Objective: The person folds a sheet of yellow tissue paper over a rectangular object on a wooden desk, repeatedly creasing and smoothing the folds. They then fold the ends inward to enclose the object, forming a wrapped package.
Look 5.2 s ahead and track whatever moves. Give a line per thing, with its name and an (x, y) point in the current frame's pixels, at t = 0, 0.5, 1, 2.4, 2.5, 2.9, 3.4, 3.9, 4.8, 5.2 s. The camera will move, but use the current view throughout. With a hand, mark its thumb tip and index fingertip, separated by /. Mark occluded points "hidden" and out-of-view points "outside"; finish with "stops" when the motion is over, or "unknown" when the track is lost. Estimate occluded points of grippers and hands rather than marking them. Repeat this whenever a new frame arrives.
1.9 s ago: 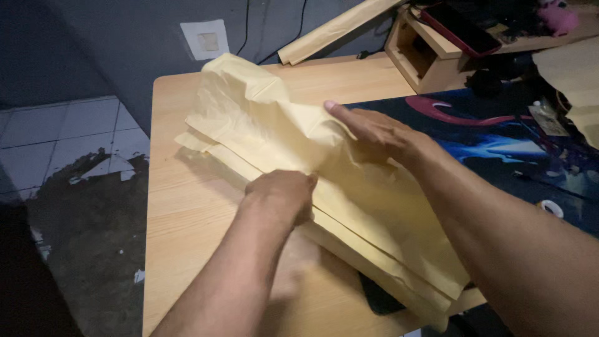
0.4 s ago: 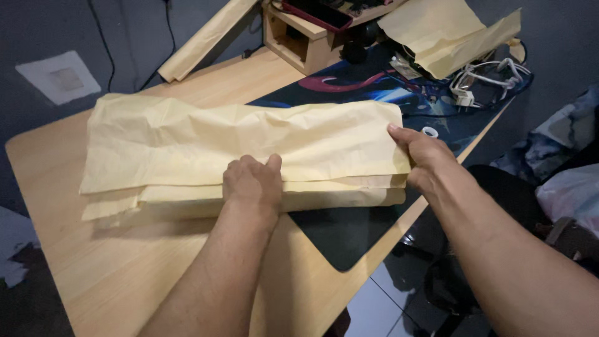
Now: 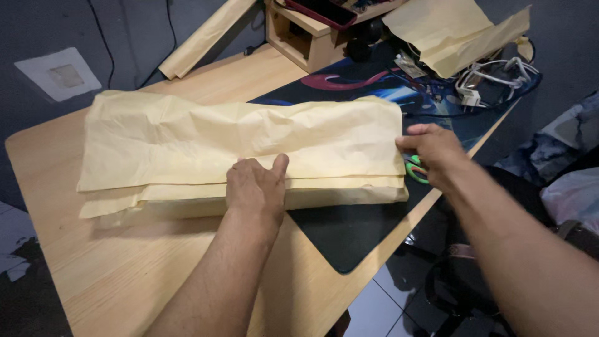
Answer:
left hand: (274, 191)/(276, 168) (264, 170)/(260, 153) (103, 154)/(73, 146) (80, 150)/(85, 149) (84, 160)/(80, 152) (89, 174)/(77, 165) (88, 173)/(91, 172) (88, 165)/(86, 170) (88, 184)/(84, 185) (87, 181)/(81, 179)
right hand: (401, 140)/(408, 130) (280, 165)/(269, 151) (256, 152)/(256, 142) (395, 123)/(406, 113) (404, 121)/(411, 114) (402, 131)/(399, 129) (402, 132)/(398, 125) (406, 124)/(407, 118) (398, 135)/(401, 134) (398, 136)/(401, 133)

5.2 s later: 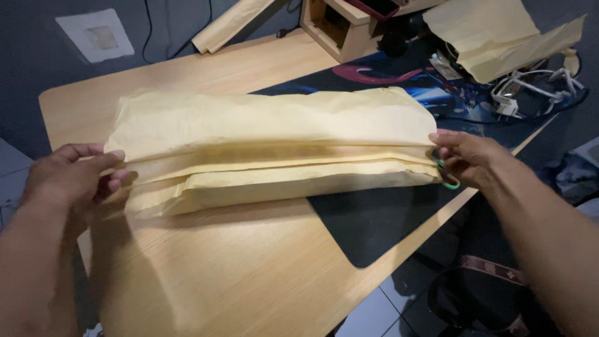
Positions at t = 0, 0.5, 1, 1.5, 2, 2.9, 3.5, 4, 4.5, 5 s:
left hand: (111, 162)/(105, 159) (98, 135)/(93, 134) (112, 136)/(110, 129) (118, 156)/(120, 149) (101, 120)/(102, 95) (278, 124)/(289, 126) (306, 154)/(297, 149) (311, 180)/(323, 160) (312, 178)/(307, 165) (318, 178)/(303, 132)
right hand: (432, 138)/(435, 135) (429, 116)/(429, 105) (427, 118)/(422, 108) (426, 134)/(424, 127) (422, 140)/(426, 134) (335, 150)/(331, 117) (334, 141)/(333, 123) (333, 139)/(330, 122) (338, 142)/(338, 138) (334, 149)/(340, 149)

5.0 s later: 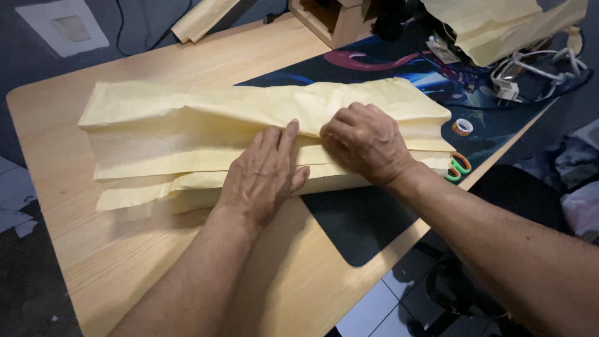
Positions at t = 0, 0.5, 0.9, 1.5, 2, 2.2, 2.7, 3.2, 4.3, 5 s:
yellow tissue paper wrapping: (267, 143) (267, 144) (260, 144) (252, 147) stops
left hand: (308, 169)/(291, 121) (314, 148)/(312, 120) (319, 166)/(310, 127) (318, 167)/(315, 135) (314, 170)/(319, 136) (317, 172)/(322, 137) (213, 139)/(208, 100) (84, 127)/(82, 124) (107, 136)/(98, 142) (272, 162)/(238, 130)
right hand: (325, 138)/(331, 138) (334, 143)/(335, 132) (364, 135)/(363, 128) (414, 116)/(421, 123) (428, 122)/(450, 113) (356, 130)/(347, 112) (318, 168)/(309, 131) (318, 165)/(309, 127) (305, 160)/(285, 134) (299, 161)/(277, 130)

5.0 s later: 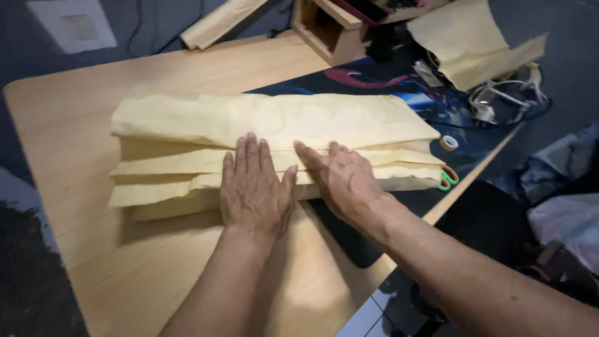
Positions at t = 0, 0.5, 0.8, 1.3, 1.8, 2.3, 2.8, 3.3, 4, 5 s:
yellow tissue paper wrapping: (273, 153) (275, 153) (274, 160) (276, 155) (283, 158) (295, 155) (284, 152) (281, 155) stops
left hand: (293, 167)/(260, 137) (310, 168)/(306, 128) (301, 184)/(302, 151) (326, 183)/(318, 151) (338, 189)/(332, 153) (292, 171)/(263, 144) (264, 167)/(206, 137) (129, 141)/(118, 147) (261, 145)/(245, 125) (368, 163)/(358, 146)
right hand: (316, 167)/(296, 139) (318, 171)/(298, 141) (337, 191)/(334, 169) (344, 176)/(346, 151) (374, 161)/(379, 139) (308, 159)/(302, 134) (300, 177)/(291, 144) (283, 171)/(250, 137) (268, 176)/(274, 156) (390, 148)/(383, 139)

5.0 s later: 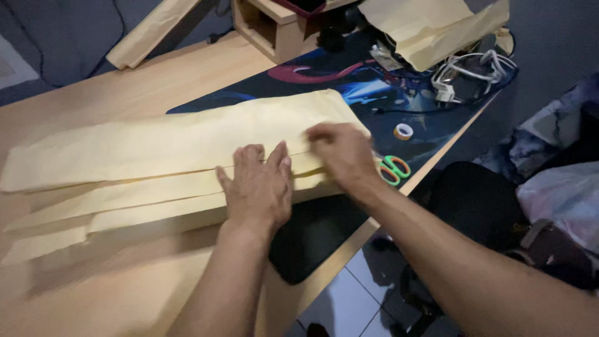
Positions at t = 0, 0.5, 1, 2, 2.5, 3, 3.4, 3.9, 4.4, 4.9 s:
yellow tissue paper wrapping: (192, 172) (203, 168) (203, 169) (218, 165) (206, 165) (200, 166) (205, 165) (201, 167) (202, 161) (206, 166)
left hand: (288, 163)/(283, 145) (300, 156)/(278, 135) (315, 161)/(282, 135) (322, 166)/(285, 137) (325, 168)/(286, 136) (328, 166)/(287, 135) (329, 167)/(288, 136) (290, 183)/(251, 137) (210, 178)/(170, 143) (138, 184)/(96, 166)
right hand: (317, 142)/(313, 133) (332, 133)/(329, 139) (332, 141)/(330, 140) (383, 126)/(382, 121) (345, 122)/(365, 118) (331, 143)/(330, 142) (357, 128)/(361, 120) (269, 127)/(262, 124) (202, 151)/(206, 138) (134, 185)/(134, 160)

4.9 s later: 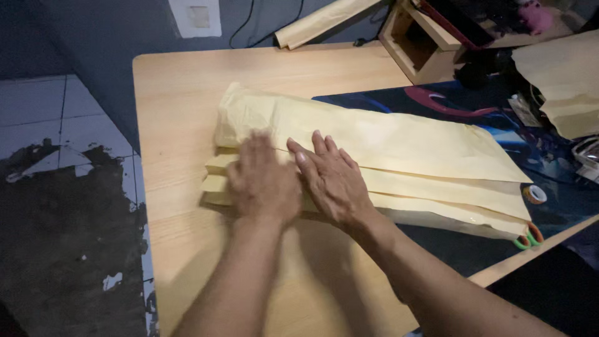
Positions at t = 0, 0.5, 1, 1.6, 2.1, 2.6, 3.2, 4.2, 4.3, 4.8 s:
yellow tissue paper wrapping: (356, 167) (342, 161) (344, 162) (344, 162) (347, 162) (351, 167) (357, 170) (358, 158) (352, 157) (351, 157)
left hand: (283, 159)/(255, 130) (228, 127)/(218, 136) (232, 144)/(232, 138) (235, 128)/(222, 140) (290, 141)/(288, 91) (350, 147)/(328, 121) (376, 177)/(376, 140) (386, 162)/(373, 128) (418, 181)/(407, 147) (441, 200)/(435, 162)
right hand: (298, 163)/(293, 138) (272, 160)/(272, 138) (266, 162)/(269, 136) (263, 165)/(264, 140) (287, 175)/(293, 145) (346, 176)/(356, 147) (377, 172)/(381, 145) (545, 150)/(518, 154) (527, 168)/(509, 179) (491, 179)/(478, 170)

